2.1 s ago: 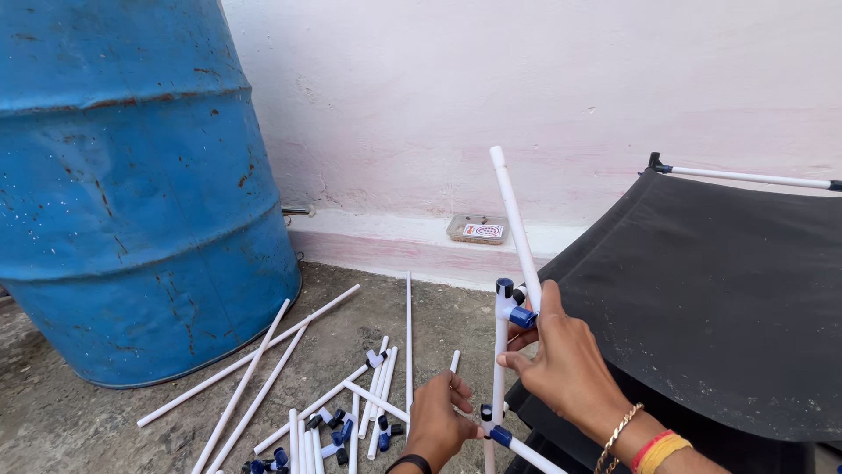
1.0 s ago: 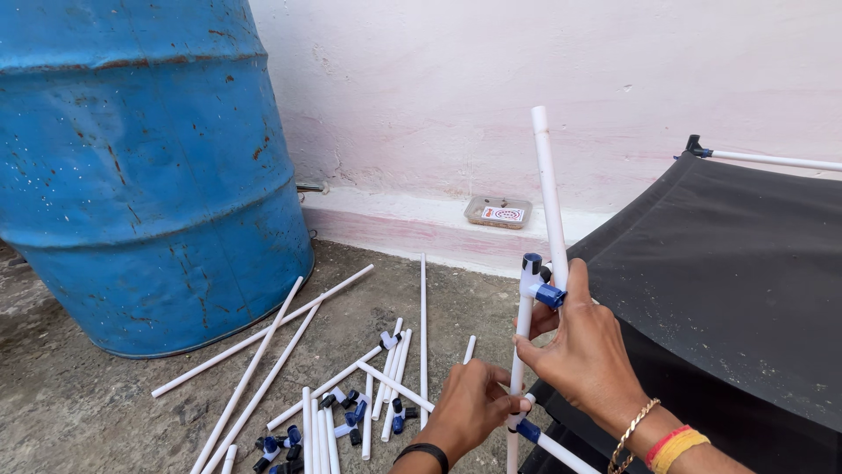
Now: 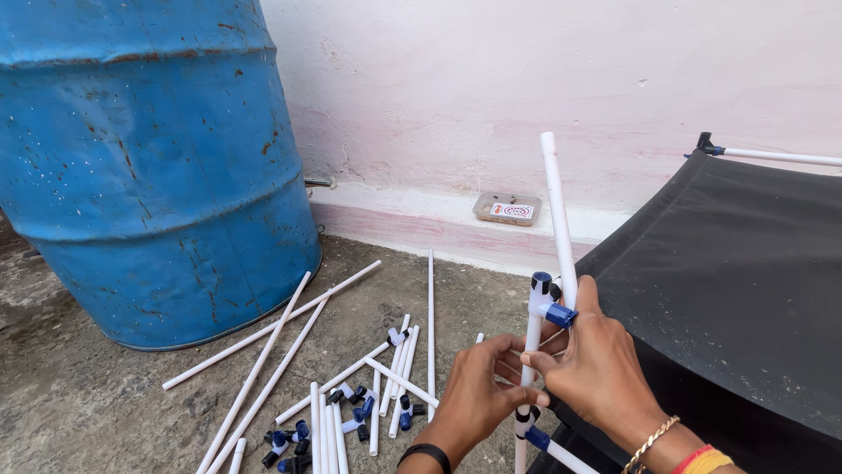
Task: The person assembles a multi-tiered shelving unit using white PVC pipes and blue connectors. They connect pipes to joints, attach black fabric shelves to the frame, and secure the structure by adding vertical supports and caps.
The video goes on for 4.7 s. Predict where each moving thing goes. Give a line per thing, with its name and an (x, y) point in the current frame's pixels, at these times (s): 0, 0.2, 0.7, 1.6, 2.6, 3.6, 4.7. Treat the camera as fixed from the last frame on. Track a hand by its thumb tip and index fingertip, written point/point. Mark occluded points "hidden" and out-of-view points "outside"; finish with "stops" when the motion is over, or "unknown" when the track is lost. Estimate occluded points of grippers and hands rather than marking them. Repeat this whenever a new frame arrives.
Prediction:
white PVC pipe: (563, 244) (559, 247) (589, 297) (727, 271) (604, 361) (581, 393) (604, 323)
left hand: (540, 401)/(529, 355) (538, 376)/(538, 353) (503, 379)/(498, 315) (553, 274)/(558, 250) (551, 312)/(543, 282) (551, 309)/(539, 282) (554, 315)/(533, 275)
right hand: (523, 355)/(559, 308) (522, 355)/(555, 308) (566, 347)/(599, 345) (695, 271)/(651, 261) (566, 299)/(566, 314) (567, 307)/(570, 325) (559, 312)/(569, 295)

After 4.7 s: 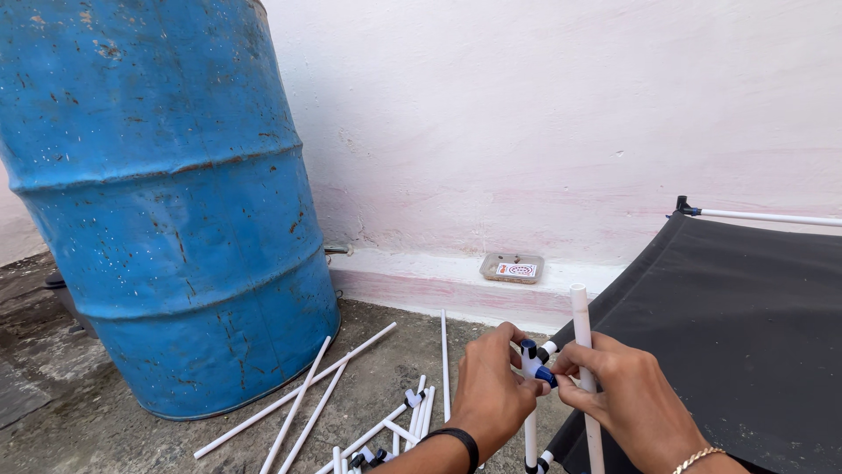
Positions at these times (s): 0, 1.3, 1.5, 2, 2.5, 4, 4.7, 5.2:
white PVC pipe: (589, 395) (595, 412) (595, 407) (579, 429) (600, 435) (624, 432) (610, 349) (564, 444)
left hand: (546, 389)/(526, 351) (538, 388)/(522, 358) (538, 389)/(521, 360) (538, 391)/(520, 360) (532, 384)/(516, 356) (535, 386)/(548, 373) (548, 374)/(541, 366) (554, 395)/(545, 384)
right hand: (551, 386)/(558, 369) (564, 393)/(570, 387) (556, 395)/(563, 381) (559, 400)/(562, 386) (546, 416)/(553, 380) (574, 451)/(583, 440) (557, 375)/(568, 384) (570, 384)/(561, 395)

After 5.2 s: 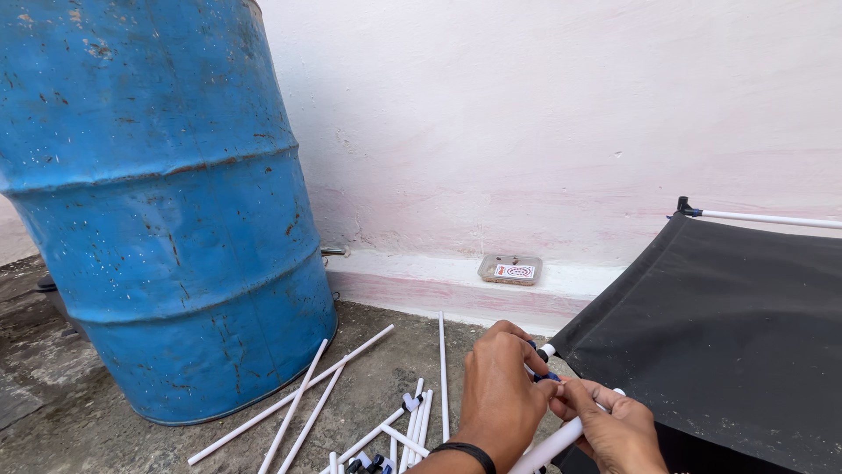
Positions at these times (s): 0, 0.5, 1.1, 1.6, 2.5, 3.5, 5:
white PVC pipe: (563, 438) (573, 435) (580, 419) (564, 432) (588, 359) (584, 413) (572, 420)
left hand: (553, 390)/(544, 380) (544, 392)/(537, 393) (539, 375)/(533, 380) (534, 383)/(534, 388) (534, 380)/(525, 350) (543, 379)/(542, 369) (538, 389)/(530, 381)
right hand: (568, 379)/(559, 390) (553, 384)/(554, 384) (553, 379)/(553, 378) (557, 371)/(546, 381) (547, 377)/(559, 360) (561, 361)/(557, 367) (554, 391)/(553, 389)

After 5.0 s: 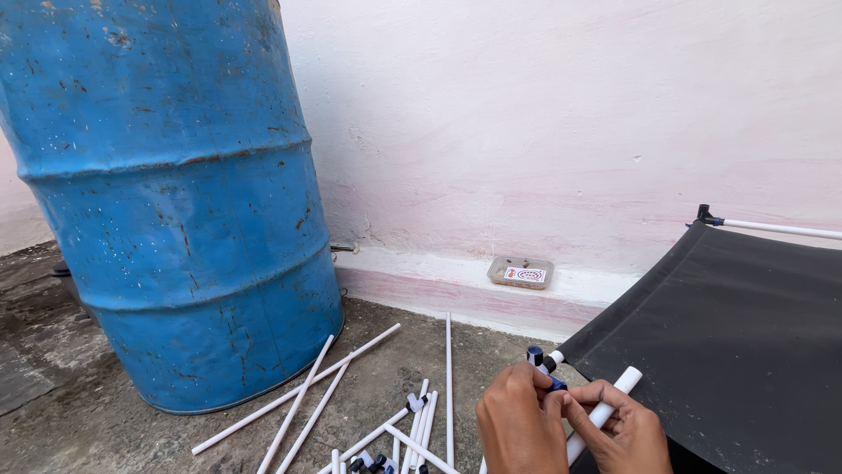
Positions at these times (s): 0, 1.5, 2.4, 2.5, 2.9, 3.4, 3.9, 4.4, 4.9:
white PVC pipe: (585, 432) (586, 415) (713, 420) (704, 413) (691, 412) (651, 423) (670, 413) (661, 448) (641, 428)
left hand: (553, 399)/(545, 390) (551, 390)/(551, 388) (515, 361)/(520, 349) (521, 359)/(509, 323) (531, 357)/(520, 341) (531, 359)/(522, 350) (523, 362)/(513, 354) (648, 391)/(671, 314) outside
right hand: (568, 402)/(566, 399) (561, 373)/(563, 381) (652, 417)/(619, 387) (640, 418)/(605, 381) (627, 413)/(594, 377) (609, 402)/(580, 383) (599, 387)/(560, 369) (664, 398)/(673, 403) outside

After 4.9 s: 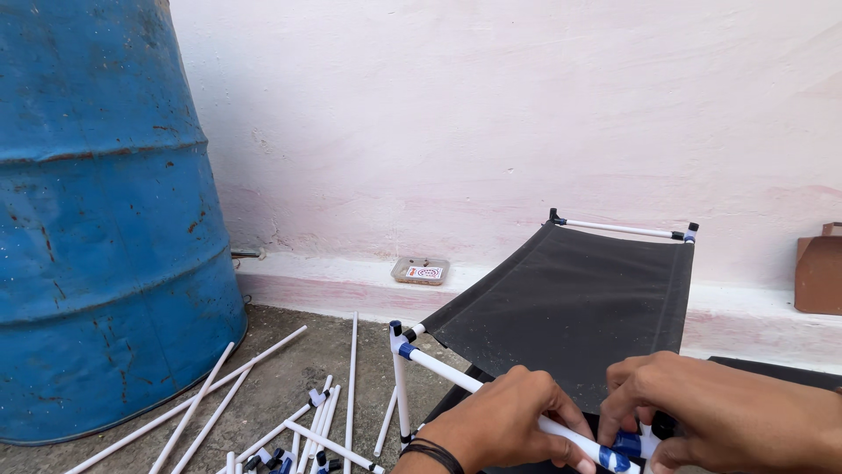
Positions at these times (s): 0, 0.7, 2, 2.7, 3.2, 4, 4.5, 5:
white PVC pipe: (497, 398) (499, 385) (501, 383) (511, 403) (574, 420) hidden hidden hidden
pipe rack with black fabric shelves: (572, 342) (572, 342) (572, 342) (572, 342) (614, 346) (577, 310) (590, 333) (601, 368)
left hand: (581, 464)/(585, 442) (583, 438)/(577, 420) (612, 434)/(584, 430) (453, 299)/(438, 277) (470, 357)/(457, 368) (505, 317)/(487, 304) (497, 320)/(485, 320) (485, 338)/(476, 339)
right hand: outside/(613, 448) (665, 459)/(632, 431) (667, 440)/(661, 416) (641, 351)/(695, 376) (732, 380)/(755, 365) (704, 345)/(710, 337) (697, 328)/(694, 304) (716, 357)/(756, 356)

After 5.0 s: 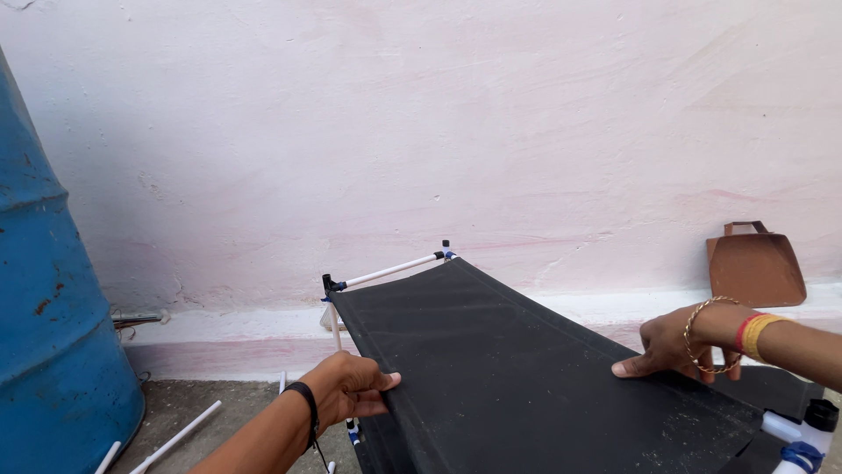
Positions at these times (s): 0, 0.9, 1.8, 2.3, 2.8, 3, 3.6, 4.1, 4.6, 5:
white PVC pipe: hidden (613, 368) (614, 358) (668, 323) (681, 353) (680, 353) (690, 343) (699, 357) (699, 365) (723, 387)
pipe rack with black fabric shelves: (520, 395) (415, 387) (413, 433) (449, 432) (450, 439) (451, 436) (465, 449) (468, 456) (458, 448) (475, 447)
left hand: (397, 380)/(390, 381) (347, 386)/(330, 401) outside outside outside outside outside outside outside outside
right hand: (625, 367)/(662, 357) (567, 272)/(564, 281) outside (656, 446)/(659, 428) outside outside outside outside outside outside

